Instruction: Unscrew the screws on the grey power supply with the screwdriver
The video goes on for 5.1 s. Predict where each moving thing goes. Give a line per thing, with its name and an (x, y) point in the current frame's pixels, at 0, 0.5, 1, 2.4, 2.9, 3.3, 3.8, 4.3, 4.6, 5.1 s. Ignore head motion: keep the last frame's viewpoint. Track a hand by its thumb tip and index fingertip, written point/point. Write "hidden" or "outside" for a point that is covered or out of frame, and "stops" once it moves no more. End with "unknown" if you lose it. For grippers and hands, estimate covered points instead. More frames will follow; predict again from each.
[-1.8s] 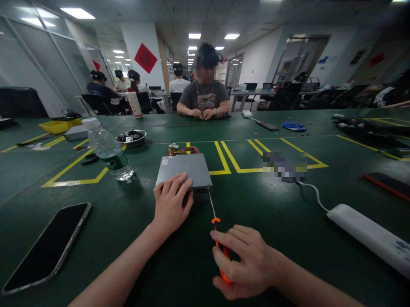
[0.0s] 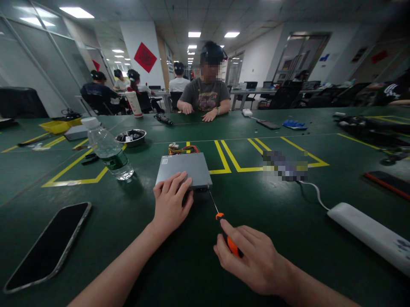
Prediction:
orange and black screwdriver: (225, 230) (226, 229) (216, 232) (204, 235) (204, 233) (205, 235) (202, 237) (200, 238) (200, 237) (207, 235)
right hand: (221, 248)/(216, 244) (222, 240)/(221, 242) (220, 245)/(218, 250) (207, 273)/(198, 251) (205, 273)/(198, 257) (204, 277)/(209, 262) (201, 287)/(206, 267) (200, 286)/(205, 269) (204, 264)/(195, 260) (208, 251)/(203, 251)

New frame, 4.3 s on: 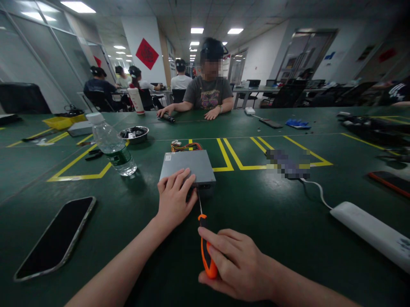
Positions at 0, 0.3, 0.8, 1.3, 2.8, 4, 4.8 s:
orange and black screwdriver: (204, 232) (204, 232) (211, 230) (211, 229) (237, 224) (226, 226) (236, 223)
right hand: (205, 278)/(209, 262) (208, 258)/(199, 254) (212, 245)/(207, 245) (210, 239)/(212, 247) (236, 230)/(237, 239) (228, 254)/(220, 244) (237, 243)/(230, 237)

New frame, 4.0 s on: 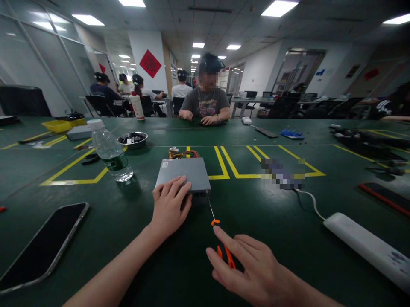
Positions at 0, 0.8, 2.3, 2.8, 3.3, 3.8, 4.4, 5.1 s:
orange and black screwdriver: (219, 236) (228, 233) (222, 236) stops
right hand: (220, 265)/(212, 255) (229, 254)/(222, 248) (226, 260)/(228, 243) (223, 262)/(220, 243) (226, 259)/(225, 238) (225, 259)/(223, 238) (228, 257)/(224, 237) (223, 258)/(225, 238)

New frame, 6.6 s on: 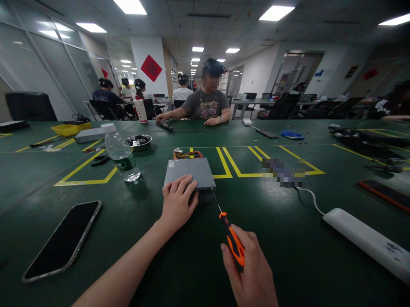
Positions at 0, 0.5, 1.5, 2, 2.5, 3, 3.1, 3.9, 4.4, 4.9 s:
orange and black screwdriver: (229, 227) (229, 227) (230, 229) (216, 230) (217, 230) (218, 228) (218, 228) (203, 235) stops
right hand: (229, 246)/(230, 226) (229, 248)/(237, 227) (231, 246)/(233, 230) (220, 247)/(220, 231) (223, 248)/(217, 234) (225, 246)/(219, 231) (224, 246)/(220, 231) (197, 274)/(194, 248) (202, 285)/(199, 255) (207, 284)/(201, 258)

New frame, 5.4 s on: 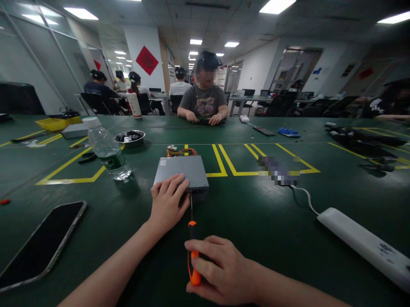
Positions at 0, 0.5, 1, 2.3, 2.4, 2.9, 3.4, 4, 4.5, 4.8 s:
right hand: (190, 291)/(191, 268) (195, 291)/(196, 263) (193, 297)/(200, 261) (199, 290)/(188, 260) (197, 293)/(190, 262) (197, 291)/(191, 260) (193, 294)/(189, 260) (195, 293)/(197, 257) (196, 291)/(195, 256) (188, 293)/(183, 261)

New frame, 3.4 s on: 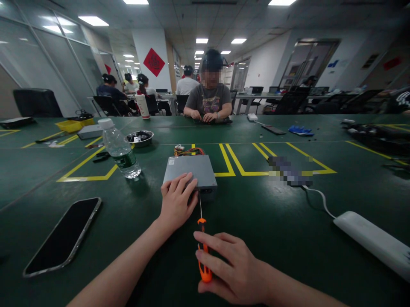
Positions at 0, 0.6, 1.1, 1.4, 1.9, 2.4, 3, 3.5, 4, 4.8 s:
orange and black screwdriver: (203, 235) (205, 235) (205, 235) (201, 237) (208, 237) (207, 236) (210, 236) (208, 238) (228, 238) (229, 239)
right hand: (203, 291)/(199, 258) (205, 290)/(206, 255) (206, 288)/(204, 254) (199, 289)/(193, 258) (206, 259)/(212, 263) (208, 251)/(205, 248) (213, 241)/(211, 243) (215, 239)/(207, 253) (232, 240)/(227, 252) (231, 238)/(231, 251)

